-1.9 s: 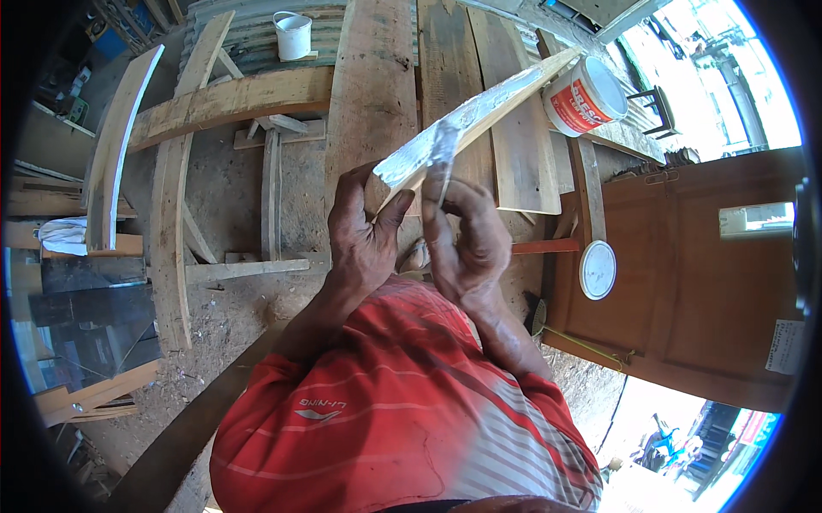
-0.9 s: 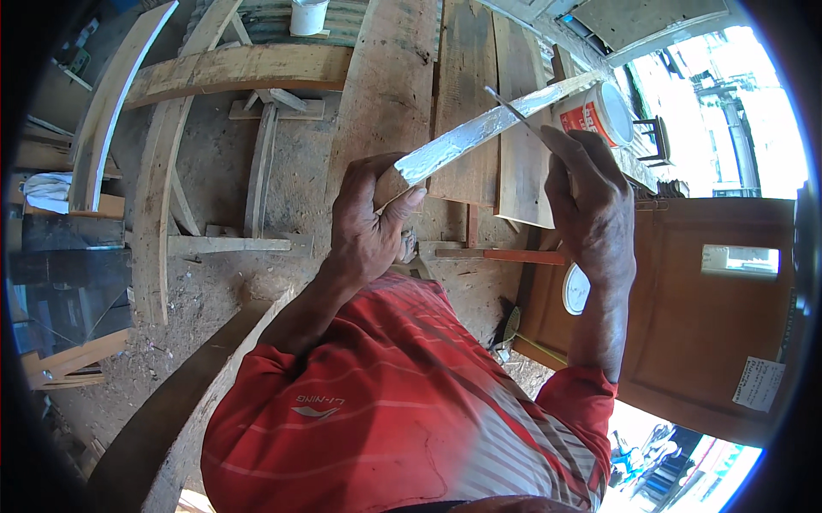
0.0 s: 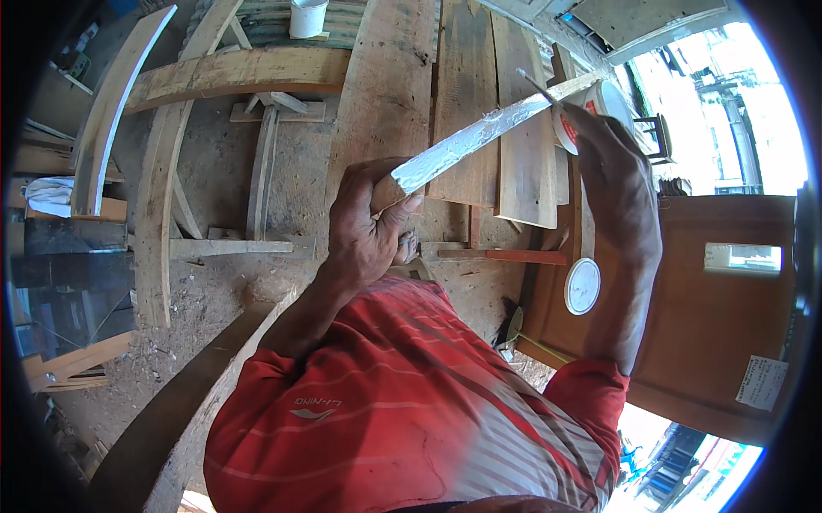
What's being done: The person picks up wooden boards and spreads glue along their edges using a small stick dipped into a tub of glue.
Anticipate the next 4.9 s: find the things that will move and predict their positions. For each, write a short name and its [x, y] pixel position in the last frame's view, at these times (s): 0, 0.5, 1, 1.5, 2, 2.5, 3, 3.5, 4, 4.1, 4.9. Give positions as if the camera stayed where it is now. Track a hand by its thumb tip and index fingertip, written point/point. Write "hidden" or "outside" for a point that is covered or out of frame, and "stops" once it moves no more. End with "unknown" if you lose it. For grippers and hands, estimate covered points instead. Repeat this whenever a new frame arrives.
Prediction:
long wooden board with glued edge: [488, 128] [487, 125] [482, 124] [482, 123] [485, 127] [481, 127] [480, 127] [482, 124] [492, 115] [486, 117] [474, 118]
small flat glue stick: [543, 92] [498, 153] [515, 133] [521, 131] [443, 167] [458, 160] [439, 178] [476, 140] [492, 122] [452, 147] [542, 98]
left hand: [411, 195]/[396, 163] [410, 194]/[398, 163] [409, 191]/[394, 161] [408, 191]/[392, 159] [414, 194]/[397, 160] [411, 192]/[395, 161] [413, 192]/[394, 159] [410, 190]/[392, 158] [402, 187]/[386, 155] [401, 186]/[386, 156] [385, 182]/[371, 158]
right hand: [587, 139]/[573, 112] [541, 203]/[528, 164] [544, 201]/[535, 157] [545, 190]/[537, 152] [502, 225]/[486, 182] [509, 232]/[480, 182] [498, 238]/[476, 184] [510, 216]/[496, 152] [524, 192]/[511, 140] [505, 213]/[490, 157] [561, 146]/[554, 115]

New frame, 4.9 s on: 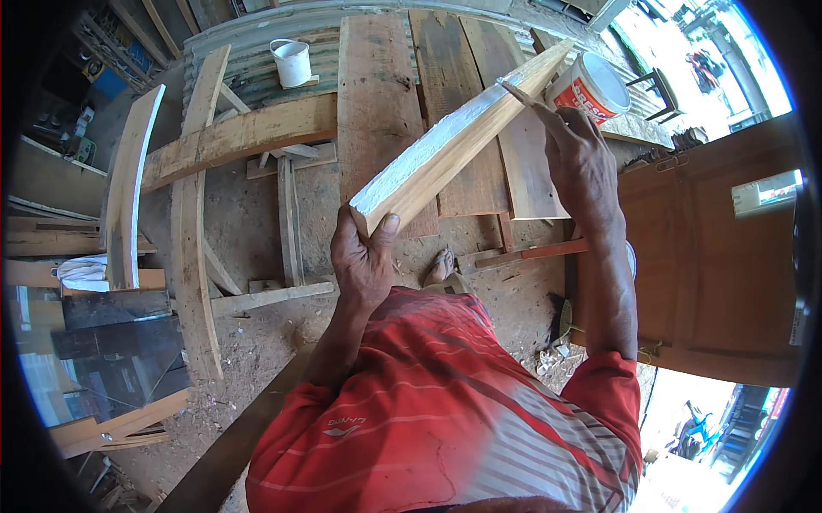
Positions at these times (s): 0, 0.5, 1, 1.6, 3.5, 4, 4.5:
long wooden board with glued edge: [460, 135] [453, 134] [458, 125] [441, 135] [444, 128] stops
small flat glue stick: [520, 95] [628, 76] [589, 91] hidden [513, 97] [538, 74] [527, 83]
left hand: [390, 216]/[374, 196] [365, 216]/[351, 196] [316, 241]/[300, 232] [295, 246]/[282, 238] [310, 227]/[292, 218] stops
right hand: [552, 137]/[537, 109] [646, 103]/[641, 85] [604, 90]/[598, 90] [587, 108]/[588, 110] [550, 112]/[540, 92] [570, 98]/[560, 80] [561, 102]/[548, 85]

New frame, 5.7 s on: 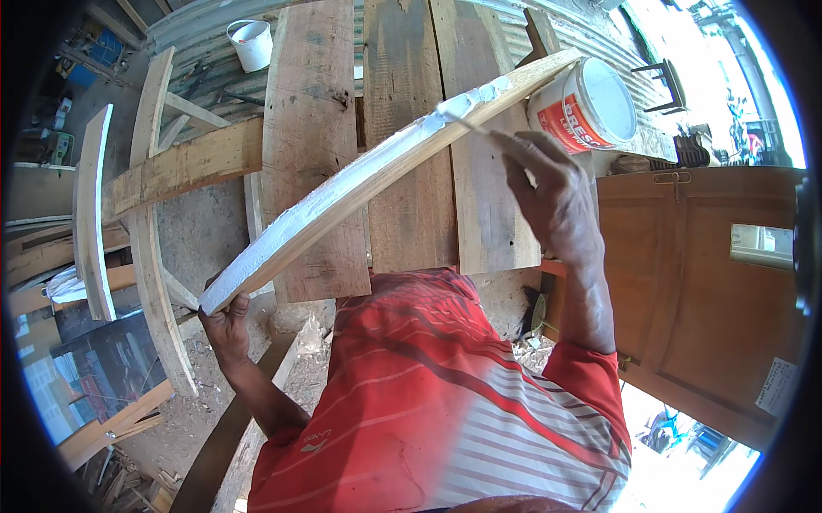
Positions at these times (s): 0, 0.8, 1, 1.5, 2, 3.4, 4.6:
small flat glue stick: [470, 127] [471, 132] [447, 135] [422, 156] [402, 171] [478, 132] [418, 157]
right hand: [515, 161]/[504, 135] [504, 178]/[493, 144] [489, 189]/[477, 151] [471, 209]/[452, 172] [467, 215]/[444, 174] [503, 184]/[497, 154] [471, 192]/[456, 165]

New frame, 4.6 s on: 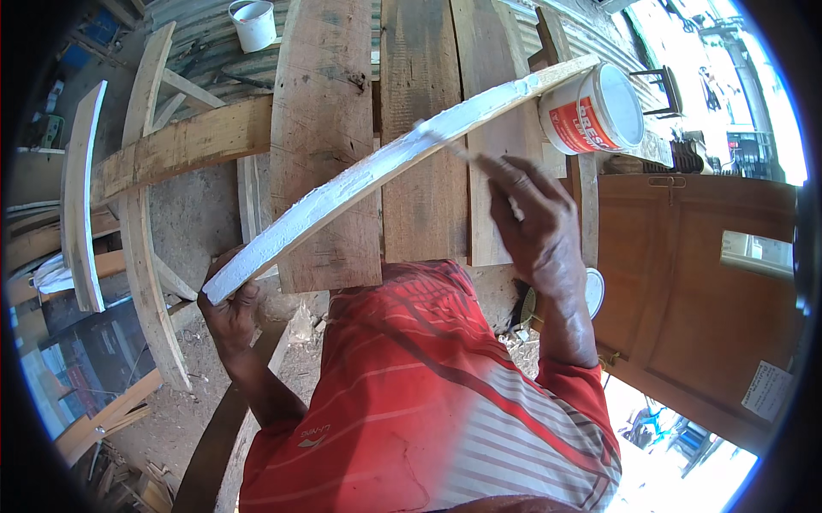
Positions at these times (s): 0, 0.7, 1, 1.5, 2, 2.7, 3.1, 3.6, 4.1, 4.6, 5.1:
long wooden board with glued edge: [394, 155] [397, 162] [395, 166] [410, 154] [413, 151] [411, 154] [411, 154] [414, 151] [399, 160] [393, 169] [386, 175]
small flat glue stick: [451, 146] [483, 135] [459, 150] [582, 89] [559, 90] [542, 106] [559, 92] [571, 83] [489, 132] [466, 149] [432, 168]
left hand: [252, 283]/[238, 254] [262, 290]/[246, 261] [265, 292]/[252, 263] [262, 289]/[247, 260] [261, 287]/[245, 257] [262, 289]/[245, 259] [260, 288]/[245, 259] [259, 289]/[244, 262] [262, 288]/[247, 261] [270, 288]/[255, 261] [277, 290]/[260, 260]
right hand: [501, 185]/[490, 157] [469, 148]/[477, 139] [439, 172]/[447, 158] [574, 123]/[579, 109] [571, 134]/[569, 110] [569, 147]/[565, 123] [581, 131]/[576, 111] [592, 117]/[587, 98] [525, 182]/[516, 150] [494, 212]/[484, 177] [466, 233]/[453, 194]

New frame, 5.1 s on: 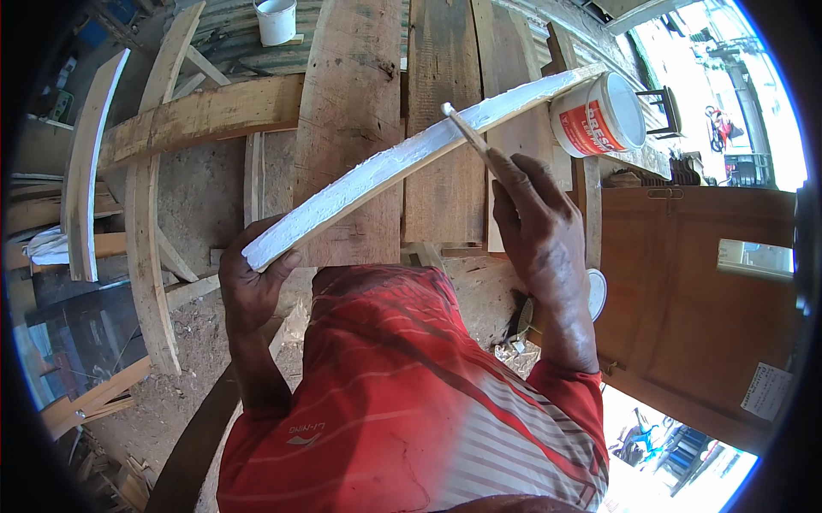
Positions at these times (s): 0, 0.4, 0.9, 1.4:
small flat glue stick: [470, 135] [501, 131] [502, 119] [452, 152]
right hand: [497, 199]/[490, 158] [521, 182]/[520, 151] [521, 178]/[516, 143] [482, 210]/[484, 170]

